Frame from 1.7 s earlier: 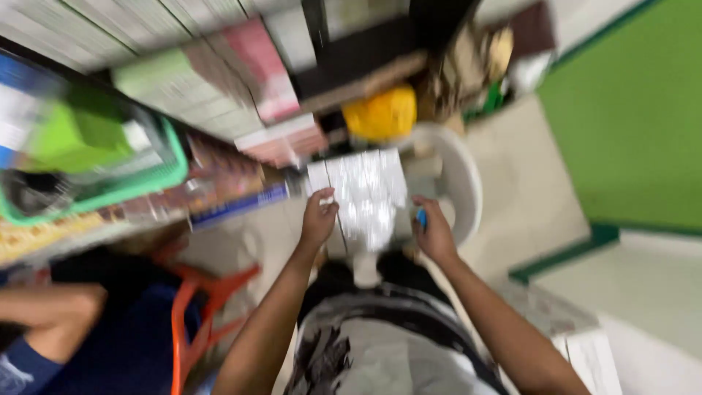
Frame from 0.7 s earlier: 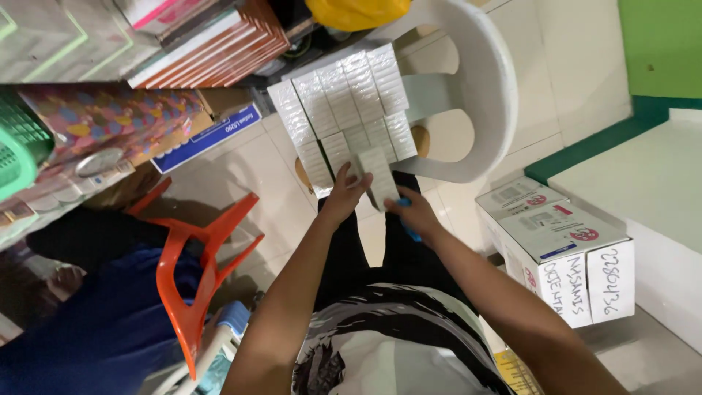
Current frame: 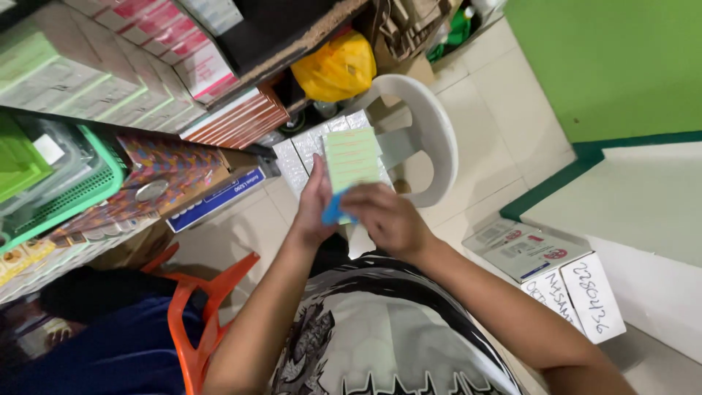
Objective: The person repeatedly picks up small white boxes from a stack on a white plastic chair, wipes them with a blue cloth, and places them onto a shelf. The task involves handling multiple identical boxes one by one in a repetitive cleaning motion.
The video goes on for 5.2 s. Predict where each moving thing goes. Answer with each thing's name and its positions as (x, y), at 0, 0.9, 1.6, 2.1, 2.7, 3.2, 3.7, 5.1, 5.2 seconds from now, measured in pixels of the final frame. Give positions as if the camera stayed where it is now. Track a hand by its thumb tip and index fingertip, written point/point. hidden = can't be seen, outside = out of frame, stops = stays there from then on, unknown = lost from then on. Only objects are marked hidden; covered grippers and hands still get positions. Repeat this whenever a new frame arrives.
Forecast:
blue cloth: (335, 207) (328, 202) (378, 179) (342, 213) (360, 208) (364, 230) (366, 214) (397, 178) (375, 193)
white and green box pack: (353, 167) (363, 158) (355, 172) (338, 164) (356, 173) (355, 166) (354, 163) (367, 159) (357, 156)
left hand: (312, 155)/(353, 152) (318, 155)/(345, 153) (308, 155)/(343, 152) (294, 147)/(329, 143) (322, 152)/(352, 151) (334, 147)/(374, 148) (315, 133)/(368, 140) (336, 155)/(358, 151) (320, 153)/(351, 150)
right hand: (359, 209)/(341, 206) (345, 227)/(336, 232) (395, 191)/(378, 170) (345, 226)/(337, 207) (373, 207)/(368, 205) (376, 236)/(366, 222) (363, 222)/(360, 209) (395, 176)/(399, 159) (376, 198)/(375, 181)

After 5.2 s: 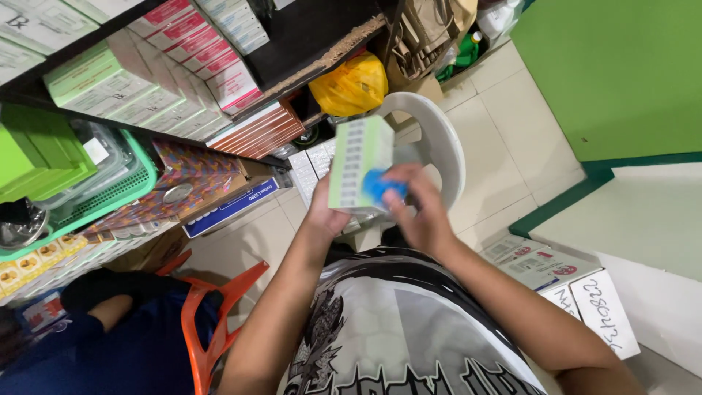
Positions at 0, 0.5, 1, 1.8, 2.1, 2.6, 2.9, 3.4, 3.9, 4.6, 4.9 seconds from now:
blue cloth: (382, 187) (376, 156) (367, 171) (363, 190) (416, 167) (398, 146) (410, 144) (427, 179) (411, 183) outside outside
white and green box pack: (361, 165) (360, 176) (355, 162) (347, 155) (356, 147) (379, 175) (386, 180) (348, 144) (369, 123) outside outside
left hand: (329, 155)/(357, 154) (333, 163)/(358, 166) (333, 153)/(351, 153) (327, 151)/(337, 151) (349, 152)/(356, 148) (390, 205)/(374, 149) (379, 211)/(379, 158) (324, 159)/(349, 150) (354, 141)/(377, 138) (283, 40)/outside (299, 90)/(308, 57)
right hand: (382, 191)/(381, 176) (381, 161)/(381, 153) (368, 179)/(366, 170) (364, 199)/(362, 191) (419, 162)/(424, 156) (393, 155)/(394, 146) (408, 152)/(410, 143) (419, 142)/(426, 151) (387, 169)/(399, 120) outside outside

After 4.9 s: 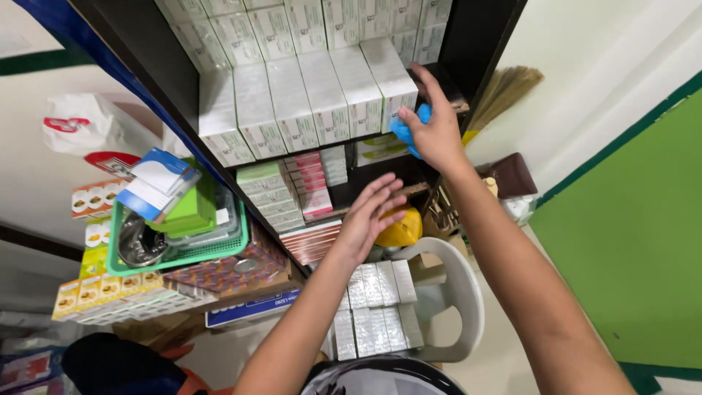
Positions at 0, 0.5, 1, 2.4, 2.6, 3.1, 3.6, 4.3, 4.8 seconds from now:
blue cloth: (408, 127) (425, 215) (409, 367) (391, 294) (383, 313) (398, 307) (393, 299) (382, 295) (387, 299)
white and green box pack: (391, 81) (397, 103) hidden hidden hidden hidden hidden hidden hidden
white and green box pack: (401, 327) (401, 327) (401, 327) (388, 318) (384, 312) (393, 309) (396, 311) (395, 305) (377, 286)
left hand: (384, 193)/(392, 177) (359, 240)/(364, 229) (354, 328)/(347, 328) (375, 298)/(388, 303) (365, 285)/(387, 298) (379, 284)/(384, 287) (383, 287)/(390, 290) (377, 282)/(392, 294) (367, 268)/(379, 274)
right hand: (404, 116)/(413, 66) (429, 186)/(434, 180) (396, 340)/(399, 337) (390, 310)/(387, 307) (394, 329)/(380, 327) (402, 313)/(394, 306) (400, 314)/(394, 299) (391, 302)/(382, 302) (392, 303)/(387, 298)

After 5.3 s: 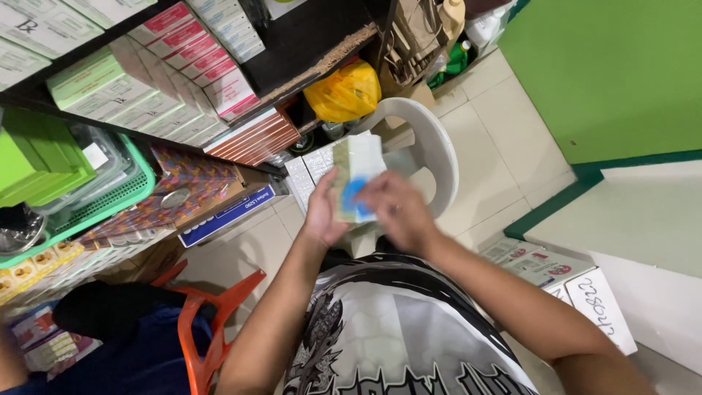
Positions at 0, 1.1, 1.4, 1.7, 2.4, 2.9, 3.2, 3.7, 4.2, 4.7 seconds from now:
blue cloth: (354, 196) (362, 209) (383, 162) (378, 191) (401, 164) (378, 165) (383, 159) (382, 158) (410, 155) (386, 171)
white and green box pack: (358, 177) (357, 171) (375, 186) (370, 187) (369, 185) (364, 175) (359, 160) (363, 160) (356, 163) (368, 176)
left hand: (331, 168)/(356, 171) (317, 149)/(362, 155) (348, 165)/(371, 169) (340, 163)/(368, 168) (344, 165)/(361, 168) (336, 157)/(358, 162) (332, 138)/(363, 145) (339, 140)/(370, 150) (360, 154)/(319, 153) (376, 197)/(366, 155)
right hand: (370, 199)/(358, 201) (366, 215)/(359, 209) (378, 164)/(381, 159) (383, 197)/(383, 189) (396, 169)/(399, 161) (374, 172)/(375, 164) (380, 169)/(376, 161) (384, 162)/(377, 158) (408, 146)/(411, 143) (381, 176)/(381, 171)

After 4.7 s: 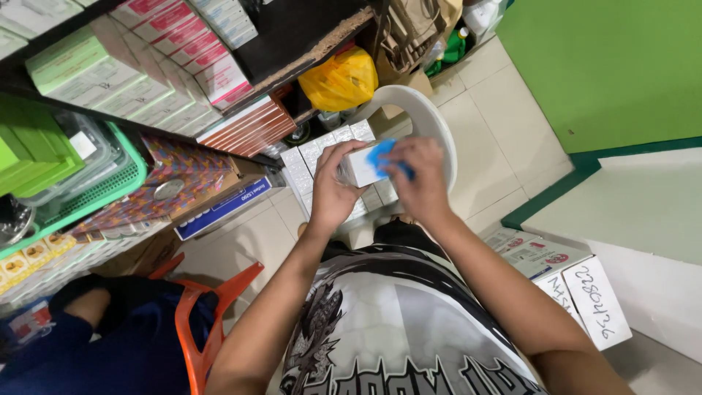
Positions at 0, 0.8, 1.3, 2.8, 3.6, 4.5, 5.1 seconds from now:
blue cloth: (386, 159) (418, 190) (421, 170) (384, 76) (332, 226) (344, 205) (370, 174)
white and green box pack: (367, 165) (352, 153) (367, 128) hidden hidden hidden hidden
white and green box pack: hidden (310, 199) (310, 199) (310, 199) (308, 209) (346, 188) (361, 198)
left hand: (376, 186)/(366, 143) (323, 148)/(352, 141) (339, 130)/(381, 131) (305, 160)/(309, 152) (325, 211)/(305, 217) (319, 165)/(329, 163) (343, 180)/(354, 180)
right hand: (381, 164)/(381, 160) (414, 160)/(417, 168) (387, 175)/(400, 118) (356, 65)/(380, 27) (328, 233)/(324, 217) (353, 216)/(340, 219) (384, 184)/(369, 174)

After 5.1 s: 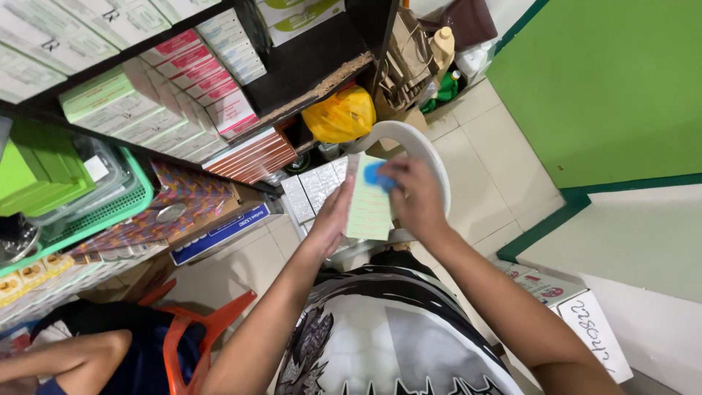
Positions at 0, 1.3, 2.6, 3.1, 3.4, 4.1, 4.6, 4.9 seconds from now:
blue cloth: (378, 174) (374, 193) (367, 211) (390, 182) (377, 196) (383, 183) (397, 173) (357, 221)
white and green box pack: (370, 197) (364, 190) (365, 189) (368, 180) (366, 175) (381, 186) (374, 187) (360, 179)
left hand: (351, 179)/(361, 183) (340, 170)/(357, 174) (334, 174)/(349, 162) (339, 152)/(360, 159) (331, 156)/(368, 163) (360, 159)/(361, 152) (348, 146)/(385, 164) (323, 149)/(361, 159)
right hand: (393, 185)/(378, 173) (388, 201)/(378, 192) (385, 220)/(374, 215) (388, 191)/(393, 176) (374, 202)/(377, 192) (388, 187)/(384, 180) (396, 174)/(395, 167) (366, 226)/(353, 221)

